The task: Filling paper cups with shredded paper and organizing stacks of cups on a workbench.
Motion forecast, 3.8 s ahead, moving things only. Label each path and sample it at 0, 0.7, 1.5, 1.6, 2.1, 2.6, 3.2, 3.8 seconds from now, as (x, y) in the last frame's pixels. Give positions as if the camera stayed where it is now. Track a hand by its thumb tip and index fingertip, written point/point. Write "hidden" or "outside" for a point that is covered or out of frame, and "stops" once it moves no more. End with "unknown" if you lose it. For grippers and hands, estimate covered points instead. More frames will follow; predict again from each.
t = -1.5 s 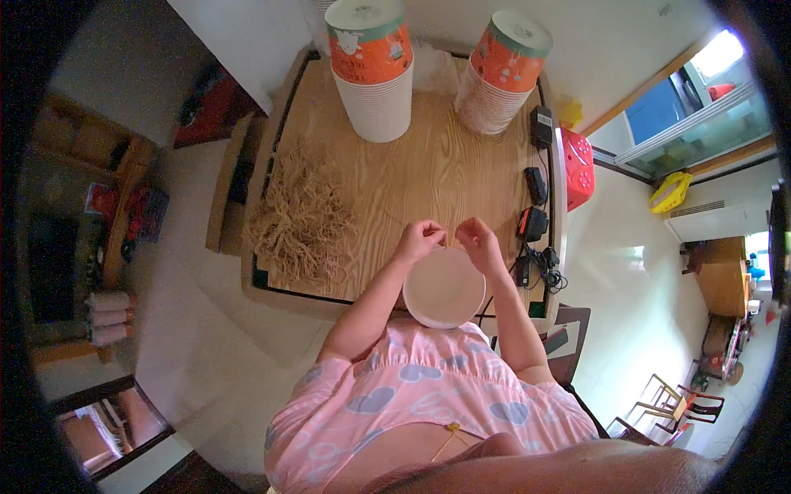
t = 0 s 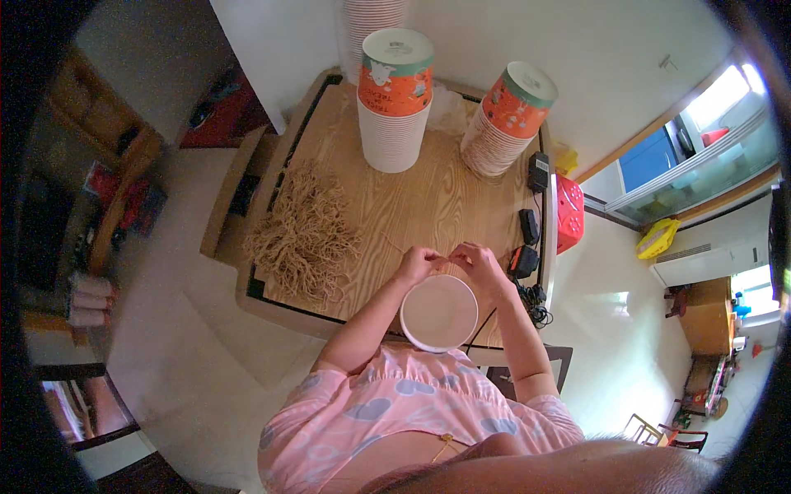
right hand: (457, 259)/(456, 257) (458, 247)/(461, 253) (454, 249)/(452, 250) (456, 251)/(455, 251) (449, 272)/(450, 268) (446, 272)/(447, 269) (457, 271)/(459, 268) (460, 268)/(460, 268)

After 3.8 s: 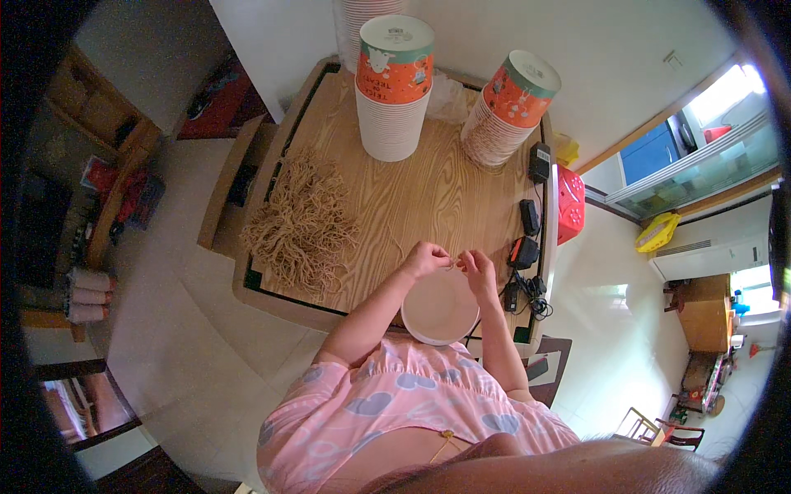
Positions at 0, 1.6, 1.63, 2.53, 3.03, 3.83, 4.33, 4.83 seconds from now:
piece of brown twine: (454, 262) (453, 261) (453, 261) (451, 264) (451, 264) (450, 266) (435, 260) (440, 261)
left hand: (451, 262)/(449, 262) (450, 261)/(449, 260) (450, 261)/(450, 260) (449, 262)/(449, 263) (448, 261)/(450, 262) (446, 266)/(445, 262) (435, 253)/(435, 254) (441, 260)/(440, 255)
right hand: (460, 259)/(460, 258) (455, 263)/(459, 259) (455, 263)/(460, 259) (455, 265)/(454, 262) (457, 263)/(455, 265) (456, 264)/(453, 269) (437, 263)/(440, 258) (440, 264)/(443, 262)

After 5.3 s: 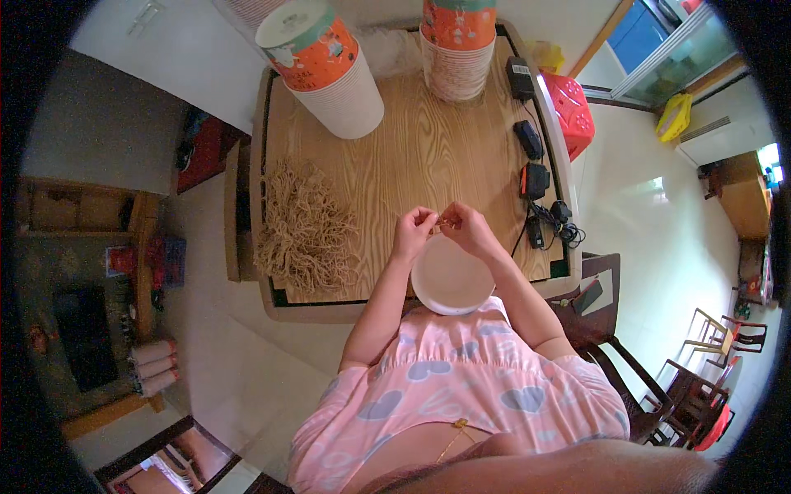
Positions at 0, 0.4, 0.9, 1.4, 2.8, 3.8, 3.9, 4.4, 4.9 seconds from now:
piece of brown twine: (439, 225) (437, 225) (439, 223) (436, 218) (443, 218) (439, 204) (436, 208) (439, 222) (435, 222)
left hand: (435, 215)/(437, 218) (433, 215)/(434, 216) (439, 217)/(440, 213) (433, 209)/(433, 212) (435, 205)/(436, 203) (433, 200)/(431, 198) (427, 206)/(424, 202) (417, 218)/(416, 210) (425, 211)/(425, 211)
right hand: (443, 224)/(447, 221) (446, 224)/(450, 223) (446, 222)/(447, 219) (450, 220)/(442, 215) (440, 209)/(443, 212) (440, 202)/(440, 210) (437, 206)/(439, 214) (448, 225)/(449, 229) (451, 235)/(452, 230)

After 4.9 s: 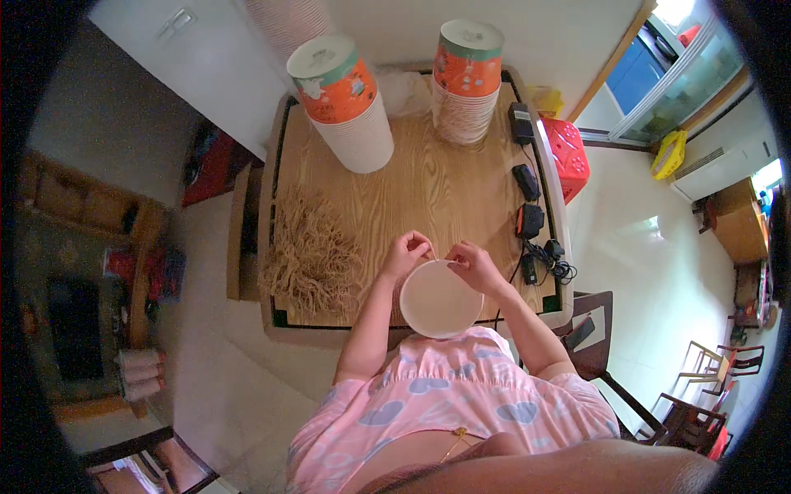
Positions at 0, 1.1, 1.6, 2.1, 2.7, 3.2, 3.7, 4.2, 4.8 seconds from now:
piece of brown twine: (436, 256) (439, 274) (438, 271) (437, 270) (438, 268) (443, 277) (446, 266) (449, 271) (448, 272)
left hand: (428, 245)/(428, 245) (433, 268)/(434, 263) (431, 264)/(430, 263) (432, 263)/(428, 262) (429, 255)/(428, 255) (437, 275)/(437, 273) (443, 268)/(442, 265) stops
right hand: (450, 268)/(452, 263) (455, 283)/(450, 271) (455, 283)/(449, 274) (452, 283)/(445, 270) (455, 282)/(449, 272) (450, 283)/(452, 273) (449, 274)/(453, 266) (459, 278)/(457, 270) (459, 280)/(458, 269)

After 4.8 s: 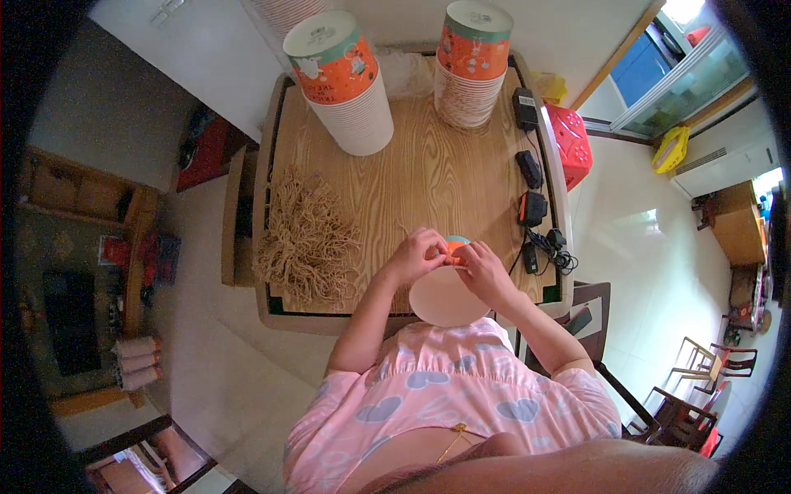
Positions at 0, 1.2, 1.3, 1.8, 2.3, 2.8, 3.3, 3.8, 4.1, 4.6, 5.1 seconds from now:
orange and green paper cup with white interior: (450, 287) (449, 288) (450, 288) (451, 286) (430, 263) (416, 293) (417, 262) (417, 257) (417, 257) (417, 257) (417, 272)
piece of brown twine: (404, 228) (404, 228) (404, 228) (404, 228) (404, 228) (404, 228) (458, 213) (454, 299) (433, 292) (429, 274) (431, 212)
left hand: (444, 257)/(441, 252) (450, 257)/(446, 250) (450, 257)/(448, 252) (452, 254)/(451, 247) (394, 261)/(386, 245) (390, 265)/(400, 254) (401, 235)/(404, 218) (457, 308)/(457, 287) (428, 289)/(427, 287) (426, 280)/(425, 276) (408, 253)/(408, 256)
right hand: (461, 269)/(460, 257) (461, 269)/(460, 262) (463, 270)/(460, 259) (463, 266)/(462, 254) (467, 258)/(470, 257) (410, 226)/(409, 213) (463, 211)/(464, 210) (469, 300)/(465, 294) (448, 290)/(445, 285) (434, 275)/(439, 281) (433, 241)/(424, 226)

